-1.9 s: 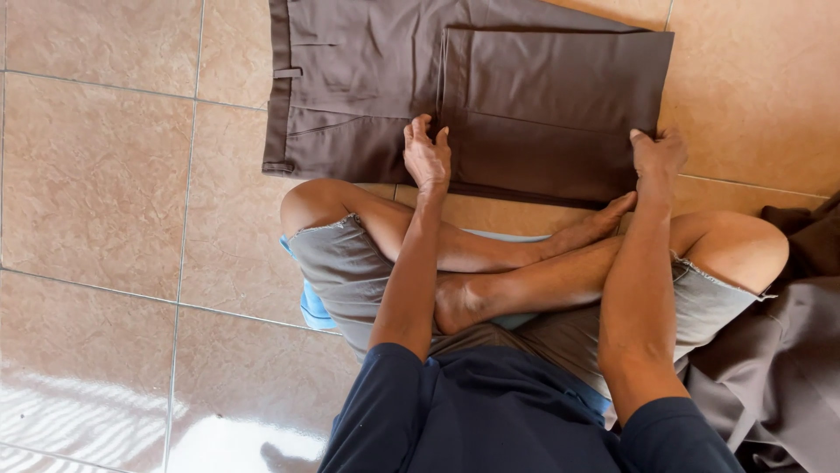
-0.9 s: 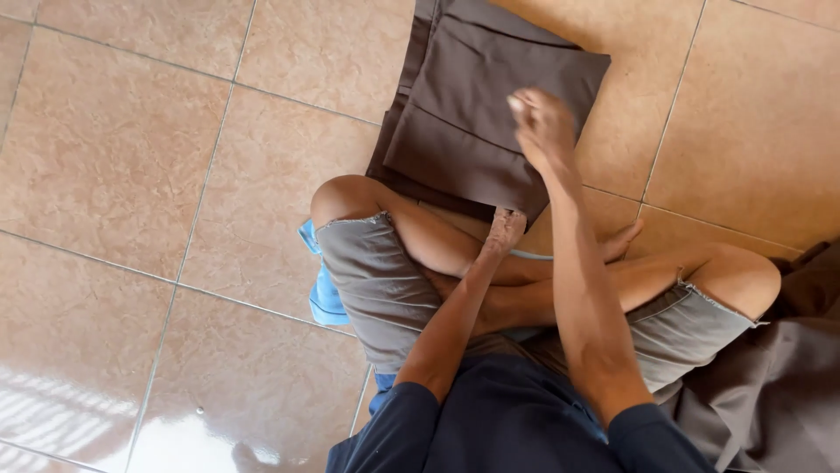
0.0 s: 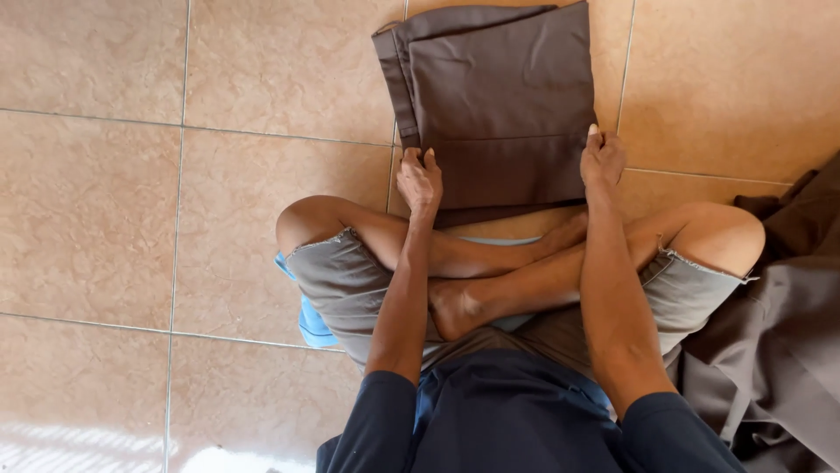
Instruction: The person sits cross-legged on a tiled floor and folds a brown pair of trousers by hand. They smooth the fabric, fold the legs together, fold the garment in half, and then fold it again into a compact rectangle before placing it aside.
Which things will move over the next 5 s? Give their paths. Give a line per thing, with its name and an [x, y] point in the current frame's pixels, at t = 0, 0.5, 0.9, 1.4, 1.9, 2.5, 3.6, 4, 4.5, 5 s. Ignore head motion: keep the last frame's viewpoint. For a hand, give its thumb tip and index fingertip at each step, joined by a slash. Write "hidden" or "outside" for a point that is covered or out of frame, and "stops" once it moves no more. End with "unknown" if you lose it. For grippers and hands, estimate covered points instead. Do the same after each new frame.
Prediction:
brown trousers: [496, 112] [491, 112] [490, 119] [497, 116] [486, 110] [474, 104] [508, 112] [505, 96] [504, 95] [489, 100]
left hand: [427, 152]/[420, 156] [425, 179]/[421, 145] [428, 163]/[403, 168] [430, 147]/[416, 143] unknown
right hand: [595, 129]/[595, 138] [522, 126]/[547, 94] [522, 127]/[548, 96] [525, 132]/[554, 104] [567, 122]/[541, 114] [517, 151]/[522, 156] [547, 139]/[578, 111] [465, 214]/[459, 175] [461, 215]/[460, 173] [496, 178]/[497, 164]

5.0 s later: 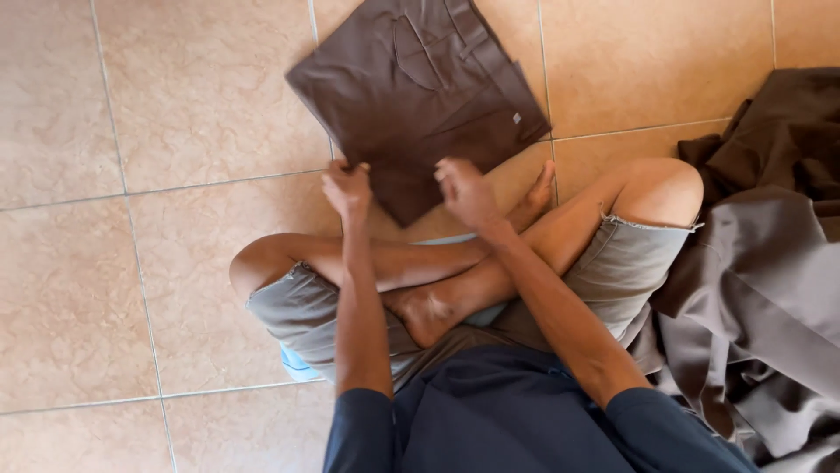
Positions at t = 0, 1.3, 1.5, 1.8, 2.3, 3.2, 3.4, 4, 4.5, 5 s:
brown trousers: [413, 102] [398, 107] [409, 114] [409, 115] [415, 133] [415, 114] [418, 115] [388, 126] [195, 223] [145, 382]
left hand: [366, 168]/[354, 168] [378, 177]/[321, 150] [379, 180]/[328, 155] [334, 166]/[317, 173] [333, 160]/[311, 162] [343, 148]/[319, 154] [343, 144]/[323, 153] [289, 158]/[275, 178] [49, 362]/[62, 372] outside
right hand: [437, 177]/[435, 163] [442, 92]/[452, 59] [455, 107]/[466, 73] [483, 114]/[505, 107] [491, 124]/[509, 128] [480, 113]/[500, 110] [480, 109]/[497, 107] [443, 83]/[441, 76] [179, 153]/[166, 144] [75, 336]/[67, 322]

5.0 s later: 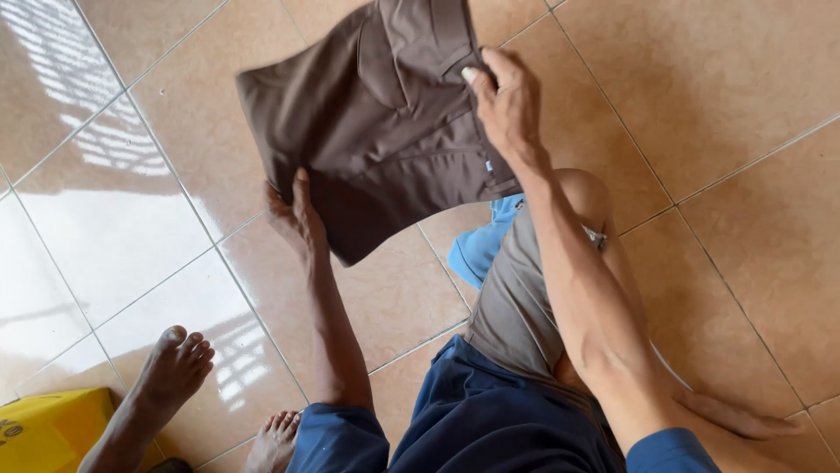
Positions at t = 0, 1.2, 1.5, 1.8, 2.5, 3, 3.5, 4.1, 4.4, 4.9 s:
brown trousers: [387, 125] [392, 150] stops
left hand: [302, 172]/[299, 175] [387, 193]/[349, 186] [540, 174]/[533, 148] [781, 319]/[802, 293] outside outside outside outside outside outside
right hand: [472, 72]/[482, 56] [514, 117]/[534, 87] [711, 186]/[754, 165] outside outside outside outside outside outside outside

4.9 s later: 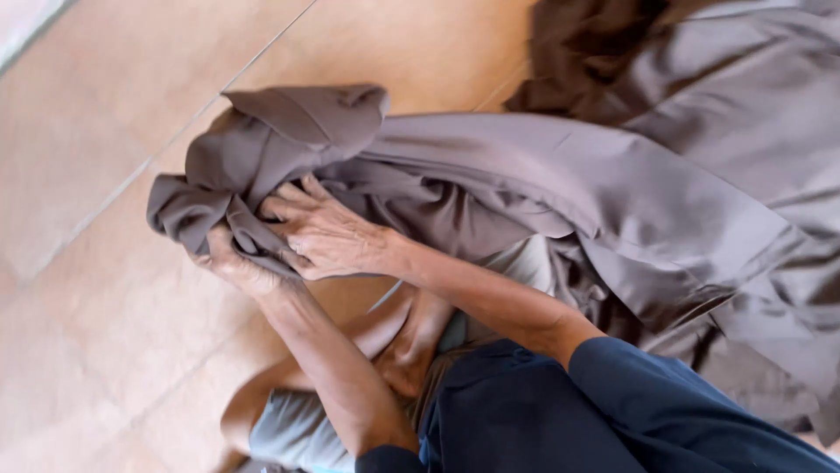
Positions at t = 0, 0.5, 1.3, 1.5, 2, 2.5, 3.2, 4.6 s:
brown trousers: [381, 177] [391, 208] [389, 206] [362, 215] [322, 239] [294, 258] [310, 269] [350, 231]
left hand: [210, 209]/[186, 213] [241, 288]/[248, 292] [304, 290]/[293, 285] [247, 300]/[241, 291] [369, 300]/[313, 305] [288, 320]/[290, 314] [295, 361]/[289, 361] [364, 240]/[337, 219]
right hand: [273, 252]/[285, 241] [281, 313]/[260, 294] [383, 221]/[393, 216] [330, 260]/[329, 237] [409, 295]/[376, 252] [302, 249]/[262, 227] [325, 171]/[325, 173] [381, 224]/[377, 213]

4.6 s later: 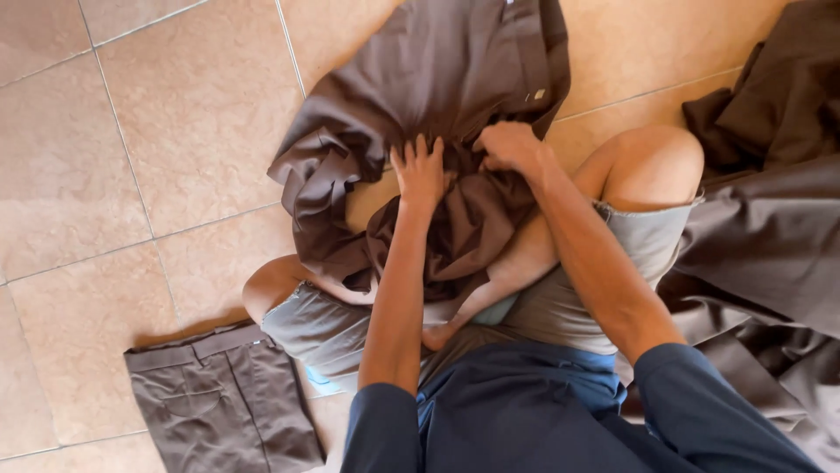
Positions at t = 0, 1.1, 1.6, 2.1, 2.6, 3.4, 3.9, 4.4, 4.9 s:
brown trousers: [427, 151] [398, 191] [381, 237] [391, 214] [385, 197] [397, 204] [387, 195] [403, 184] [374, 212]
left hand: [453, 170]/[438, 134] [419, 198]/[389, 163] [358, 187]/[354, 180] [295, 210]/[304, 212] [463, 187]/[456, 179] [352, 162]/[360, 170] [255, 152]/[263, 151] [484, 183]/[477, 178] [398, 165]/[394, 156]
right hand: [482, 162]/[483, 149] [474, 130]/[468, 98] [439, 191]/[421, 147] [489, 173]/[519, 177] [475, 223]/[485, 225] [515, 238]/[487, 202] [528, 185]/[546, 150] [543, 194]/[542, 170] [495, 199]/[489, 198]

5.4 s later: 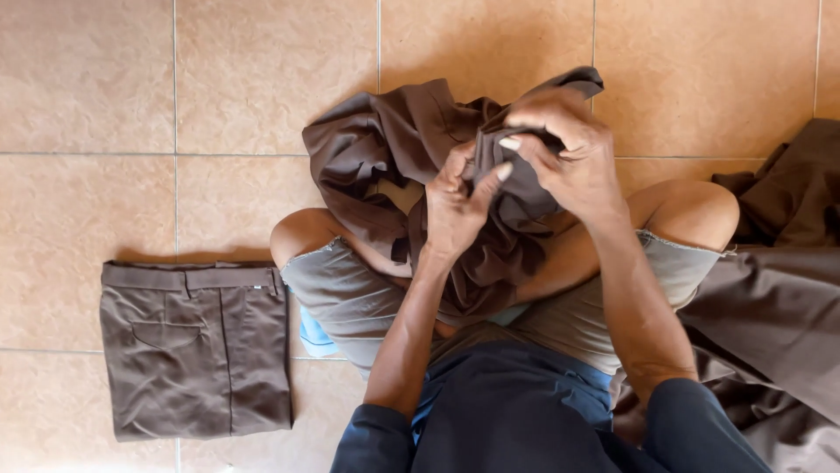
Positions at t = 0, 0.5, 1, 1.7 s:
brown trousers: [427, 177] [438, 145] [514, 106] [512, 103]
left hand: [504, 169]/[487, 135] [403, 69]/[389, 74] [514, 62]/[482, 81] [312, 161]/[302, 170]
right hand: [515, 134]/[518, 125] [469, 219]/[467, 211] [434, 190]/[448, 190] [602, 157]/[615, 131]

